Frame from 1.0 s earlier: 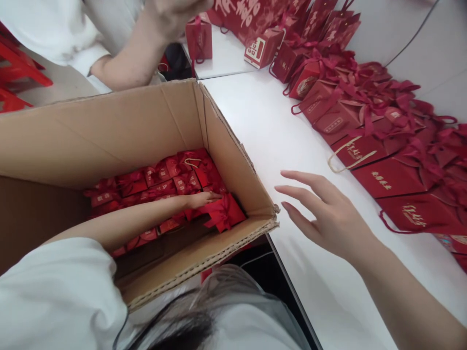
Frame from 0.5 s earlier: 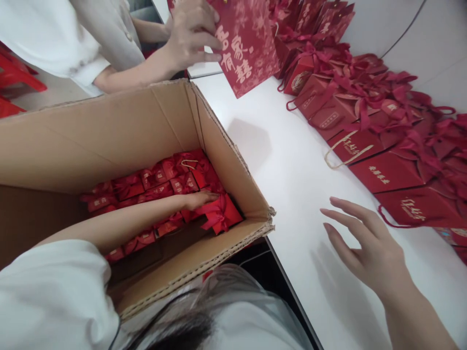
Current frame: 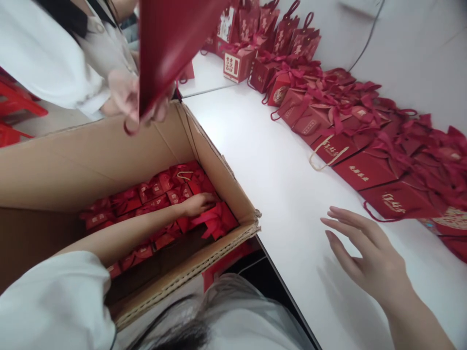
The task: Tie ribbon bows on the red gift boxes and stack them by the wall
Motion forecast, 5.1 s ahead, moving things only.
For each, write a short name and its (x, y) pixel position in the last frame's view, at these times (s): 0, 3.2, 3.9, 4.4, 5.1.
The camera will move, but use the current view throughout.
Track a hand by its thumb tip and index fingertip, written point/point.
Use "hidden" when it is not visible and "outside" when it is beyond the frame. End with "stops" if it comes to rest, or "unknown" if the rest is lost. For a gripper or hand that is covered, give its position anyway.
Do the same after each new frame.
red gift box with ribbon bow, gold lettering and red cord handles: (397, 198) (397, 198) (397, 198) (424, 209) outside
left hand: (212, 203)/(217, 205) outside outside (453, 234)/outside outside

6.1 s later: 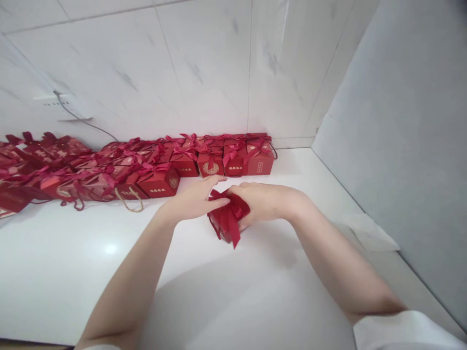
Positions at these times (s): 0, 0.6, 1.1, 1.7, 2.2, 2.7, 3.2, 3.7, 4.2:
red gift box with ribbon bow, gold lettering and red cord handles: (228, 215) (221, 214) (223, 215) (226, 225) (226, 226) (226, 226) (224, 226) (223, 224) (226, 227)
left hand: (227, 199)/(227, 183) (222, 199)/(220, 200) (224, 204)/(222, 205) (226, 216)/(225, 216) (221, 218)/(227, 212) (211, 213)/(208, 215) (214, 211)/(206, 216) (225, 203)/(202, 204) (230, 210)/(204, 203)
right hand: (241, 223)/(235, 204) (234, 205)/(236, 200) (232, 204)/(231, 204) (233, 204)/(239, 210) (232, 201)/(234, 205) (235, 200)/(237, 204) (245, 200)/(239, 204) (240, 193)/(239, 198) (236, 195)/(232, 199)

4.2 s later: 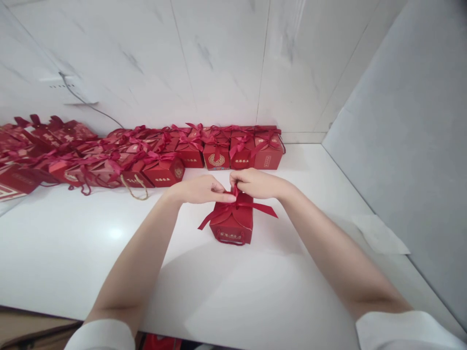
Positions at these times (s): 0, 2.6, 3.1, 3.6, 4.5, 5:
red gift box with ribbon bow, gold lettering and red cord handles: (232, 219) (254, 197) (253, 194) (246, 193) (238, 182) (247, 177)
left hand: (236, 203)/(209, 194) (244, 208)/(240, 177) (245, 207)/(240, 176) unknown

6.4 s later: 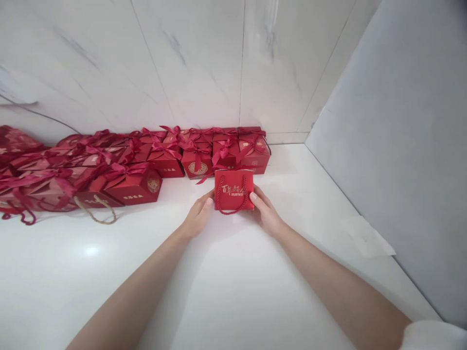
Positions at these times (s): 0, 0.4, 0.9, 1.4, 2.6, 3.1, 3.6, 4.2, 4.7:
red gift box with ribbon bow, gold lettering and red cord handles: (234, 190) (233, 192) (229, 189) (224, 193) (232, 202) (230, 203) (232, 202) (231, 200) (222, 199)
left hand: (211, 198)/(224, 188) (223, 211)/(225, 189) (217, 203)/(211, 178) (209, 194)/(216, 188) (222, 211)/(214, 184) unknown
right hand: (250, 192)/(245, 179) (247, 196)/(245, 179) (240, 203)/(255, 179) (241, 200)/(242, 183) (237, 213)/(257, 174) (236, 216)/(249, 185) (236, 214)/(251, 183) (235, 216)/(251, 181) (244, 209)/(241, 180)

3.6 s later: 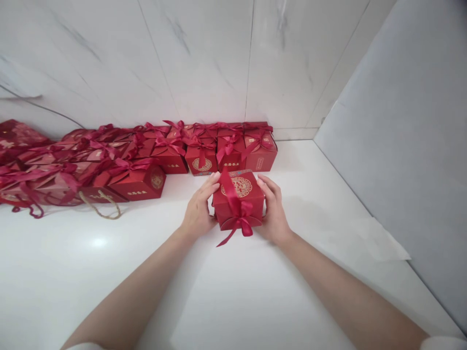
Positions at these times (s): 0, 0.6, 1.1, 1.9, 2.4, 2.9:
red gift box with ribbon bow, gold lettering and red cord handles: (238, 200) (236, 198) (227, 197) (222, 191) (218, 182) (239, 191)
right hand: (241, 213)/(258, 181) (240, 214)/(258, 178) (249, 207)/(247, 178) (246, 203)/(241, 182) (255, 195)/(241, 193) (254, 200)/(260, 178)

